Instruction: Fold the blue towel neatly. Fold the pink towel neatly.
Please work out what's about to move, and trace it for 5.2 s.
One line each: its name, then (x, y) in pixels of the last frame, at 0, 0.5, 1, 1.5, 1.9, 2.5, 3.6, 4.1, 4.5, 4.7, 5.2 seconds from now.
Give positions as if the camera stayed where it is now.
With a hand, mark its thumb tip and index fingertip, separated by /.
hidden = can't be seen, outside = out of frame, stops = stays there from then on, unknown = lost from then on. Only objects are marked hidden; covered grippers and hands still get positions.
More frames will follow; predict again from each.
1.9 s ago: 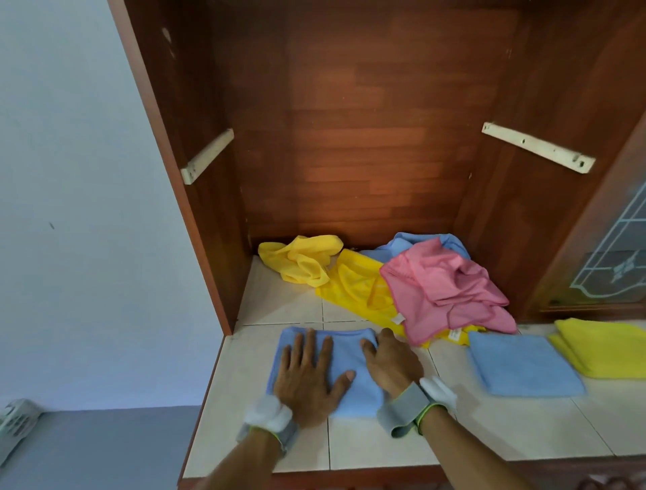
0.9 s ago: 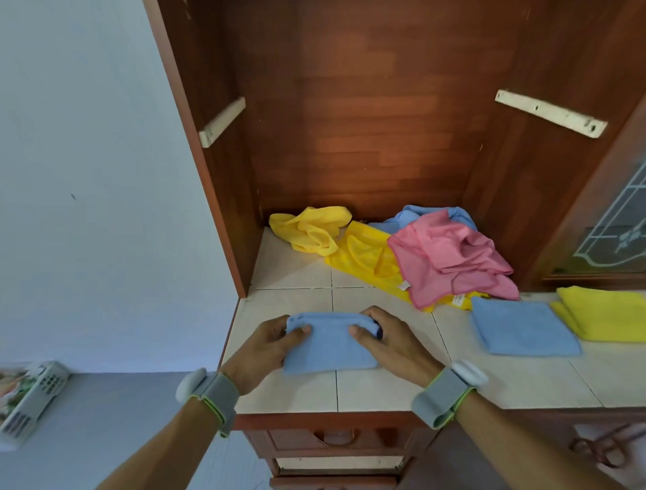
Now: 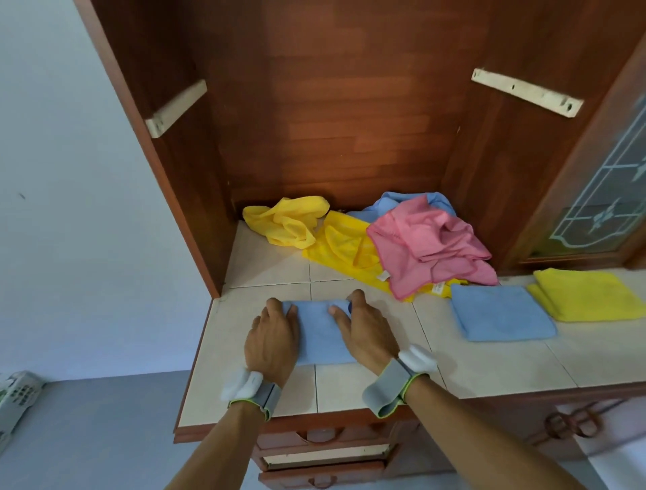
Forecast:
light blue towel: (319, 332) (482, 288) (498, 311) (494, 308) (504, 311) stops
pink towel: (428, 245) (428, 245) (428, 245) (430, 234) (436, 231) (423, 238) (352, 191) (325, 232) (344, 212) (360, 194) (363, 153)
left hand: (294, 309)/(283, 316) (455, 262)/(441, 254) (476, 281)/(453, 282) (407, 264)/(398, 269) (419, 233)/(408, 233) (435, 198)/(428, 194) (216, 159)/(228, 156) (317, 122)/(310, 120) (341, 151)/(324, 161) (275, 208)/(269, 210) (183, 43)/(194, 62)
right hand: (334, 307)/(348, 305) (506, 264)/(513, 255) (474, 292)/(474, 280) (460, 299)/(466, 293) (429, 272)/(435, 263) (413, 164)/(418, 170) outside/(508, 40) (317, 140)/(313, 110) (342, 52)/(346, 64) (419, 27)/(417, 39) (532, 12)/(513, 23)

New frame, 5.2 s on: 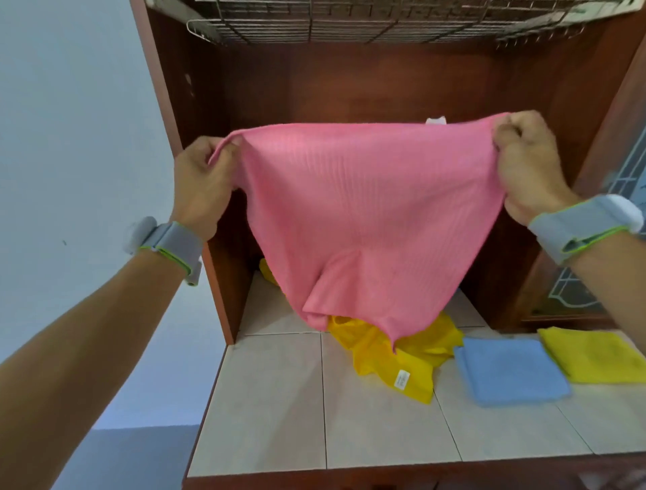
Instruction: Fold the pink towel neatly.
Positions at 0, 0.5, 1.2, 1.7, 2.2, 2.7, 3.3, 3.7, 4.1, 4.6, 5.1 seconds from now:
pink towel: (371, 217) (362, 407) (338, 426) (347, 391) (387, 270) (357, 351) (337, 349) (341, 394) (330, 372) stops
left hand: (237, 139)/(242, 150) (279, 414)/(280, 422) (252, 369)/(252, 364) (253, 332)/(249, 334) (261, 228)/(273, 226) (261, 348)/(275, 333) (354, 395)/(352, 406) (304, 440)/(308, 443) (281, 347)/(289, 358) (279, 350)/(269, 371) (332, 362)/(322, 340)
right hand: (501, 121)/(488, 126) (444, 408)/(457, 414) (393, 350)/(398, 340) (418, 308)/(421, 305) (478, 269)/(470, 262) (423, 418)/(421, 414) (416, 425)/(396, 384) (445, 467)/(434, 475) (385, 333)/(382, 334) (371, 325)/(378, 325) (337, 361)/(336, 345)

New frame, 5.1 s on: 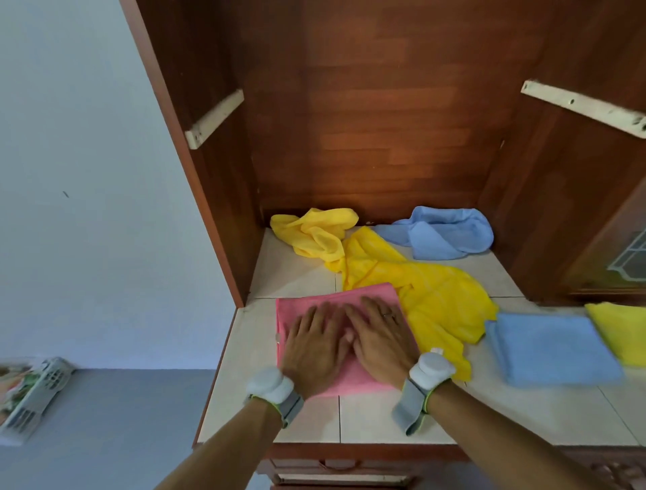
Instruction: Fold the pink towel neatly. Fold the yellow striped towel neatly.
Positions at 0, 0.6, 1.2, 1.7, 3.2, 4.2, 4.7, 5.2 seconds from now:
pink towel: (341, 338) (345, 339) (336, 348) (336, 340) (322, 310) (317, 287) stops
yellow striped towel: (424, 293) (424, 293) (424, 293) (424, 293) (429, 243) (472, 251) (454, 255) (393, 209)
left hand: (349, 334)/(338, 307) (364, 398)/(343, 359) (300, 370)/(312, 359) (283, 308)/(270, 325) (350, 337)/(347, 304) (393, 217)/(370, 174) (415, 154)/(398, 158) (314, 71)/(309, 88)
right hand: (353, 331)/(352, 313) (359, 394)/(357, 367) (384, 380)/(382, 367) (388, 308)/(402, 328) (453, 228)/(452, 236) (431, 137)/(412, 150) (398, 178)/(403, 199) (437, 187)/(448, 185)

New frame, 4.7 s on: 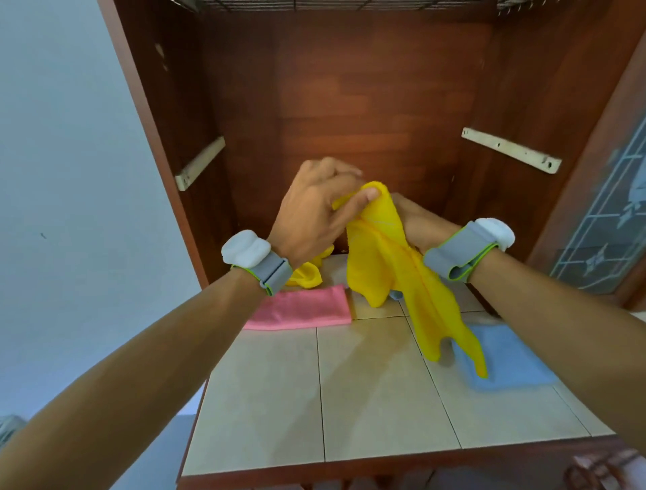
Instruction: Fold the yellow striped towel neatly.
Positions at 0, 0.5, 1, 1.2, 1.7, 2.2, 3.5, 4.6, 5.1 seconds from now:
yellow striped towel: (399, 268) (355, 235) (348, 290) (364, 354) (362, 450) (377, 420) (376, 398) (343, 377) (376, 319)
left hand: (372, 192)/(360, 195) (288, 129)/(284, 142) (259, 225)/(254, 234) (286, 327)/(272, 335) (276, 419)/(283, 422) (379, 413)/(375, 400) (339, 381)/(334, 364) (267, 318)/(257, 311) (280, 312)/(269, 306)
right hand: (362, 211)/(368, 228) (396, 217)/(404, 216) (436, 314)/(436, 318) (449, 394)/(446, 395) (446, 436)/(443, 443) (405, 367)/(398, 363) (426, 363)/(437, 379) (419, 335)/(419, 332) (460, 263)/(460, 257)

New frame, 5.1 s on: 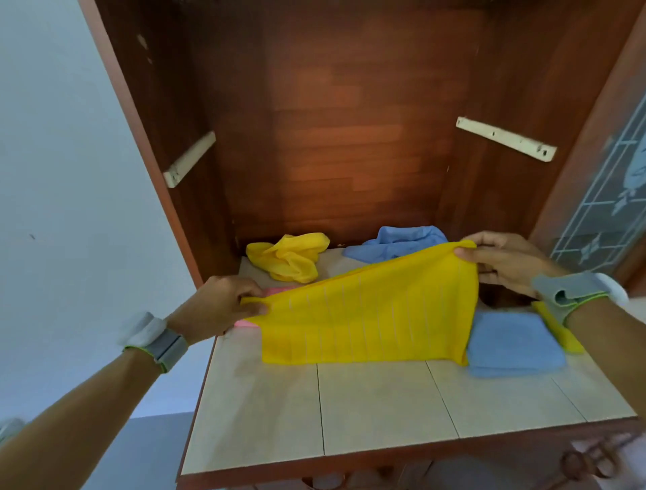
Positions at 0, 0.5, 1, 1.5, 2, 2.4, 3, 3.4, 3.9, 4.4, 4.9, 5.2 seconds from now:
yellow striped towel: (371, 313) (367, 226) (345, 329) (333, 334) (348, 384) (341, 378) (342, 373) (339, 372) (334, 361) (328, 350) (329, 349) (326, 333)
left hand: (275, 309)/(264, 303) (234, 184)/(235, 178) (225, 341)/(235, 336) (387, 399)/(382, 388) (322, 419)/(322, 403) (297, 347)/(298, 361) (310, 345)/(288, 319) (325, 367)/(305, 337) (305, 389)/(321, 369) (282, 329)/(270, 337) (295, 335)/(268, 342) (287, 318)/(267, 314)
right hand: (455, 255)/(455, 248) (482, 216)/(484, 210) (433, 381)/(430, 380) (390, 423)/(384, 395) (444, 440)/(441, 435) (384, 324)/(385, 337) (372, 333)/(380, 307) (352, 364)/(355, 342) (355, 422)/(355, 386) (374, 327)/(387, 326) (366, 330)/(386, 330) (363, 307)/(376, 307)

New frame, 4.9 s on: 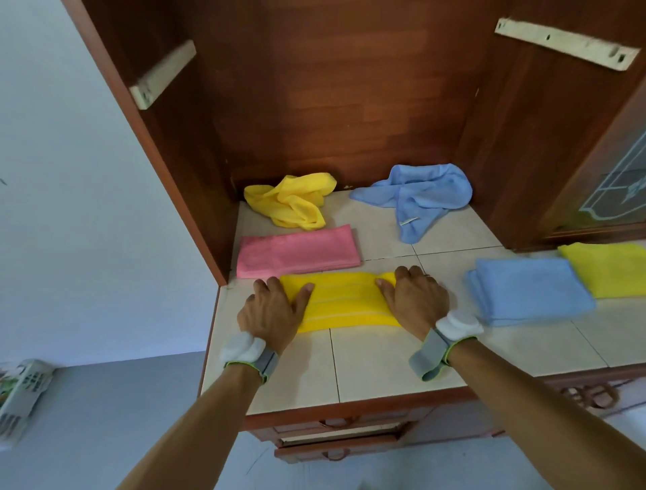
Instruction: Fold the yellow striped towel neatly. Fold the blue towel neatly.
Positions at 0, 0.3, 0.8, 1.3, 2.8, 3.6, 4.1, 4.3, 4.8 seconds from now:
yellow striped towel: (341, 300) (338, 285) (305, 246) (297, 243) stops
light blue towel with tag: (420, 195) (420, 195) (420, 195) (420, 195) (384, 147) (366, 185) (403, 162) (400, 185) (371, 345)
left hand: (305, 286)/(276, 293) (296, 269)/(273, 265) (256, 233)/(243, 216) (353, 243)/(326, 219) (290, 139)/(283, 153) (384, 119)/(359, 72) (326, 113)/(315, 121) (339, 154)/(321, 162) (322, 378)/(319, 366)
right hand: (381, 280)/(402, 280) (379, 257)/(393, 256) (335, 223)/(347, 221) (392, 235)/(405, 223) outside/(508, 7) (381, 80)/(381, 87) (491, 23)/(490, 60) (491, 104)/(483, 132) (447, 325)/(458, 346)

